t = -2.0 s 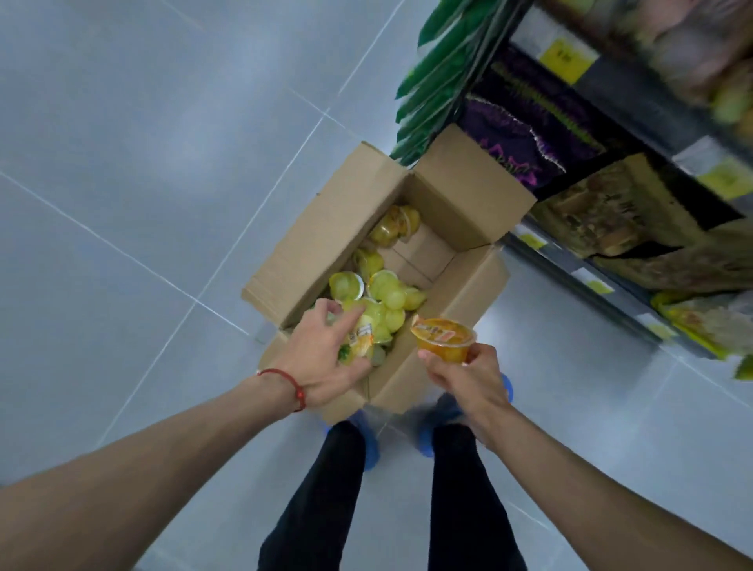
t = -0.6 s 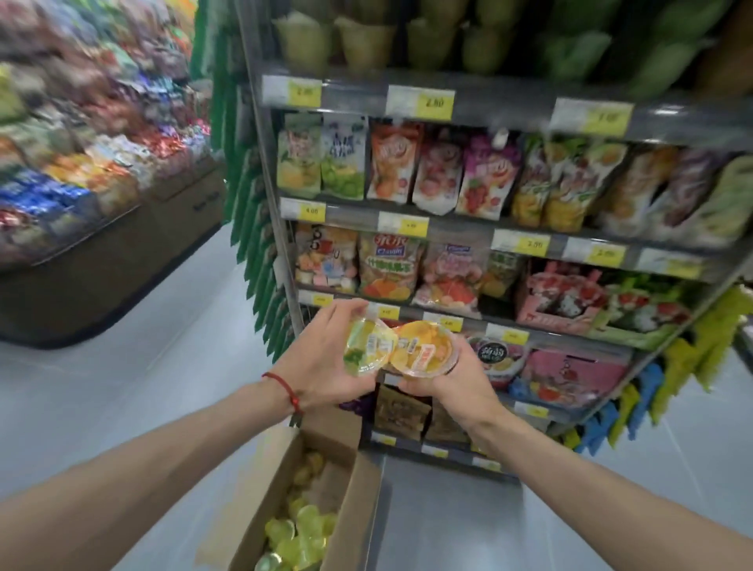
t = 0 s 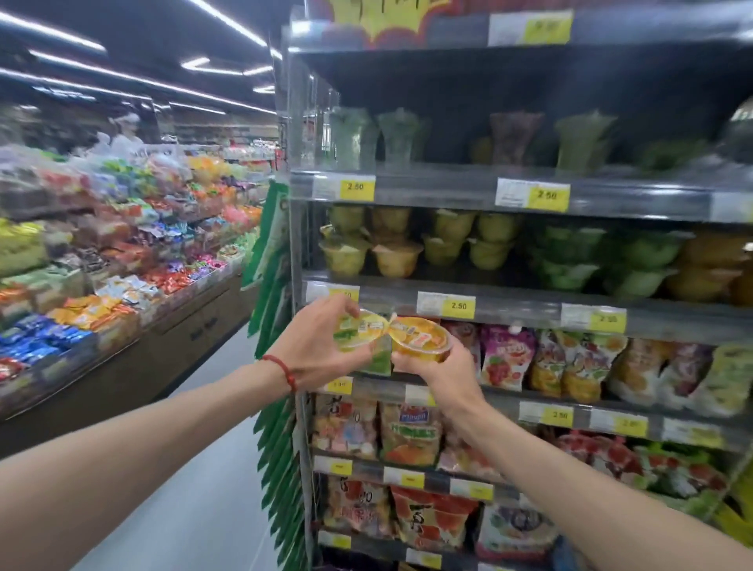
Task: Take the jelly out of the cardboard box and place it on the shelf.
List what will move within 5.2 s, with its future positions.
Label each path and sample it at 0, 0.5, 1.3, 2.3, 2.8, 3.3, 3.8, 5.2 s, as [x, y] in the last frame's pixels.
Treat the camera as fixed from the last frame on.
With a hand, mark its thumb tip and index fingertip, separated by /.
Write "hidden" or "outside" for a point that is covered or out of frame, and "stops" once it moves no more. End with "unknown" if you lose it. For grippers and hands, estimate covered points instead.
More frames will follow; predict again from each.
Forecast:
yellow jelly cup with green-printed lid: [359, 331] [363, 247] [398, 227] [318, 232] [310, 223] [345, 220] stops
orange jelly cup: [418, 340] [439, 236] [451, 223] [397, 226] stops
left hand: [375, 344]/[361, 316] [375, 256]/[363, 238] [406, 242]/[395, 219] [332, 244]/[313, 220] [325, 227]/[305, 217] [366, 216]/[344, 220] [367, 234]/[323, 206] [337, 342]/[323, 323]
right hand: [388, 360]/[413, 335] [415, 242]/[436, 242] [426, 235]/[447, 219] [380, 231]/[402, 219] [376, 234]/[403, 225] [370, 257]/[393, 240] [377, 266]/[404, 240] [367, 355]/[359, 344]

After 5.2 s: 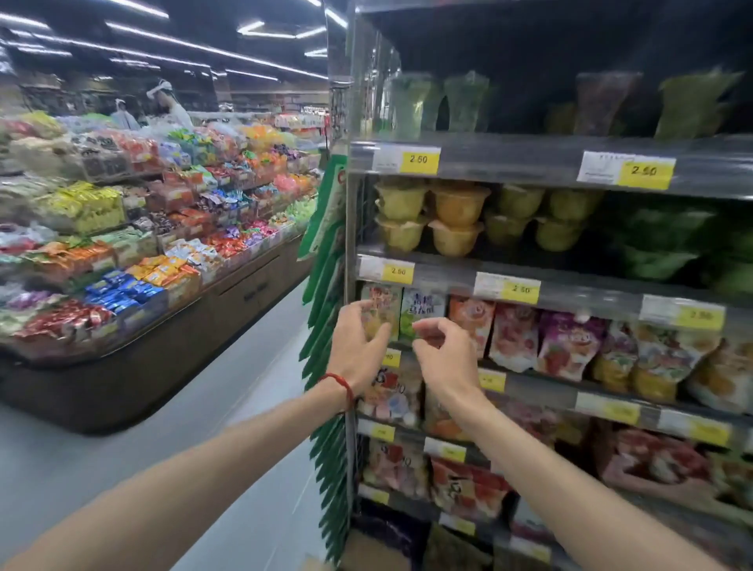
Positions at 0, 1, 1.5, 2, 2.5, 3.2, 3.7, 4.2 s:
left hand: [389, 323]/[376, 302] outside outside outside outside outside outside outside/[417, 569]
right hand: [419, 338]/[412, 327] outside outside outside outside outside outside outside

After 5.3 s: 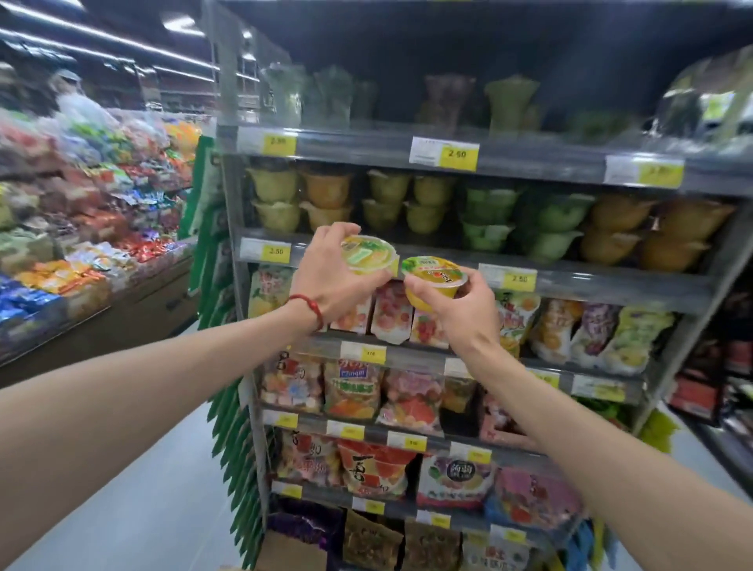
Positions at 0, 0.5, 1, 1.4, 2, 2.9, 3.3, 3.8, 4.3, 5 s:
yellow jelly cup with green-printed lid: [367, 258] [385, 215] [385, 211] [386, 218] [383, 220] [388, 216] [380, 223] stops
amber jelly cup with colorful lid: [432, 280] [431, 227] [423, 227] [416, 232] [402, 230] stops
left hand: [392, 268]/[361, 229] [406, 220]/[376, 193] [407, 215]/[377, 194] [407, 223]/[381, 194] [380, 238]/[378, 204] [418, 229]/[412, 218] [399, 289]/[404, 272] [284, 483]/[284, 467] outside outside
right hand: [407, 276]/[443, 270] [412, 215]/[434, 221] [408, 214]/[427, 227] [418, 229]/[427, 228] [429, 252]/[436, 236] [443, 252]/[440, 248] [438, 286]/[427, 286] [324, 444]/[317, 452] outside outside

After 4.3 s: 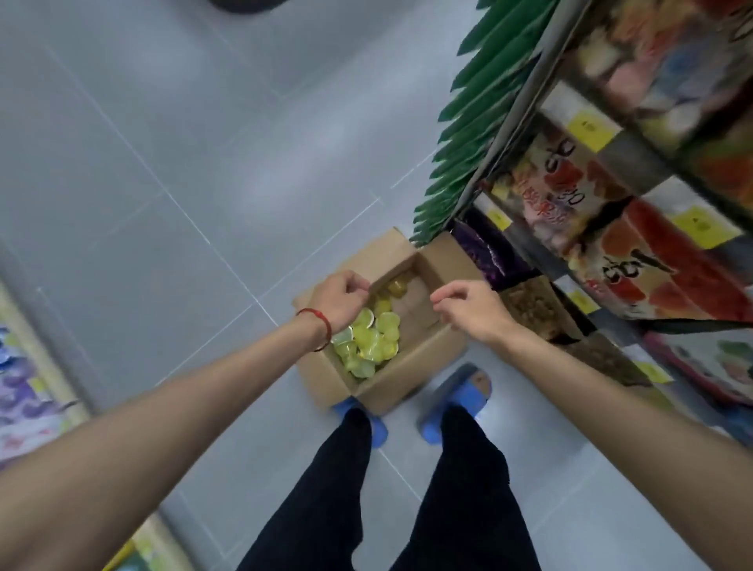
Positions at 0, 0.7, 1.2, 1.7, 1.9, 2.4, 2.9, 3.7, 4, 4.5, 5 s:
yellow jelly cup with green-printed lid: [382, 305] [382, 305] [386, 302] [390, 299] [391, 299] [390, 290] [465, 319] hidden hidden hidden hidden
amber jelly cup with colorful lid: [397, 287] [397, 287] [404, 289] [410, 291] [414, 293] [425, 295] [512, 353] hidden hidden hidden hidden
left hand: [364, 292]/[372, 289] [381, 318]/[382, 317] unknown
right hand: [440, 304]/[429, 306] [406, 308]/[403, 306] unknown

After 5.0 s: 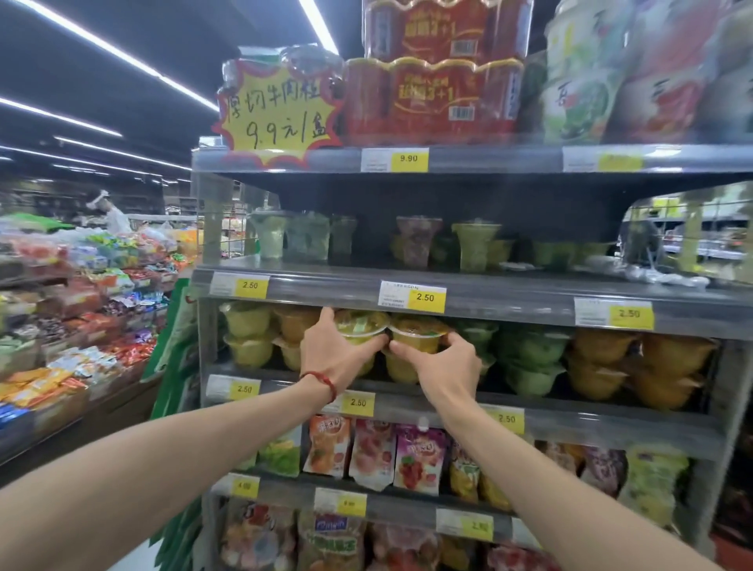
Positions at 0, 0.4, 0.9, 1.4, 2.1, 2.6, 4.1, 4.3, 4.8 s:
left hand: [390, 332]/[349, 316] [386, 324]/[339, 307] [382, 327]/[339, 311] [383, 333]/[338, 310] [375, 346]/[325, 306] [367, 346]/[332, 311] [367, 366]/[347, 324] [338, 426]/[332, 396] outside
right hand: [392, 340]/[420, 340] [390, 333]/[417, 338] [396, 336]/[414, 347] [394, 336]/[411, 343] [390, 340]/[409, 339] [395, 357]/[419, 333] [399, 372]/[394, 360] [372, 412]/[361, 410] outside

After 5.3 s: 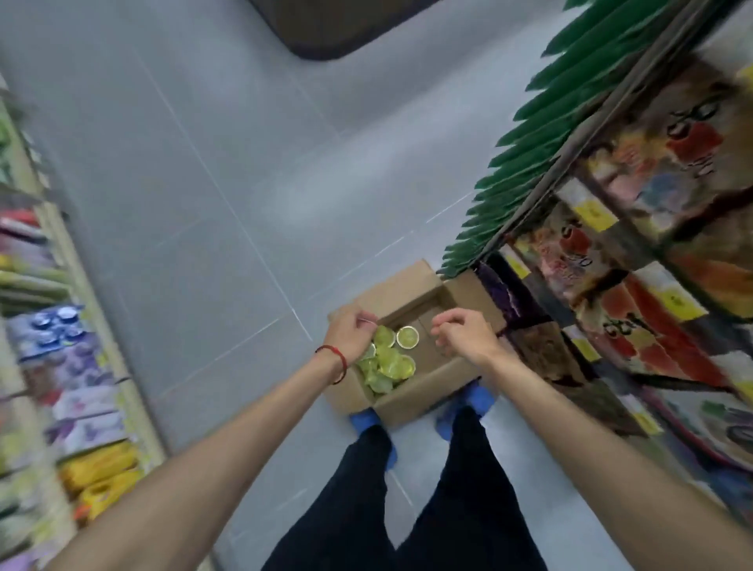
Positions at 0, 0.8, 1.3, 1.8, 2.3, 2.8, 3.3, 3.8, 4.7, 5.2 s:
tall yellow jelly cup: hidden hidden [391, 365] [384, 349] [392, 369] [480, 407] outside hidden hidden hidden
tall yellow jelly cup: [407, 338] [407, 338] [404, 339] [418, 343] [430, 362] [549, 446] outside hidden hidden hidden
left hand: [372, 328]/[378, 324] [389, 372]/[386, 368] [399, 367]/[385, 361] [390, 349]/[380, 346] [398, 355]/[406, 346] [488, 400]/[488, 395] outside unknown
right hand: [440, 333]/[430, 330] [414, 354]/[411, 354] [397, 333]/[408, 339] [415, 355]/[413, 350] [407, 392]/[409, 363] [502, 475]/[517, 431] outside unknown

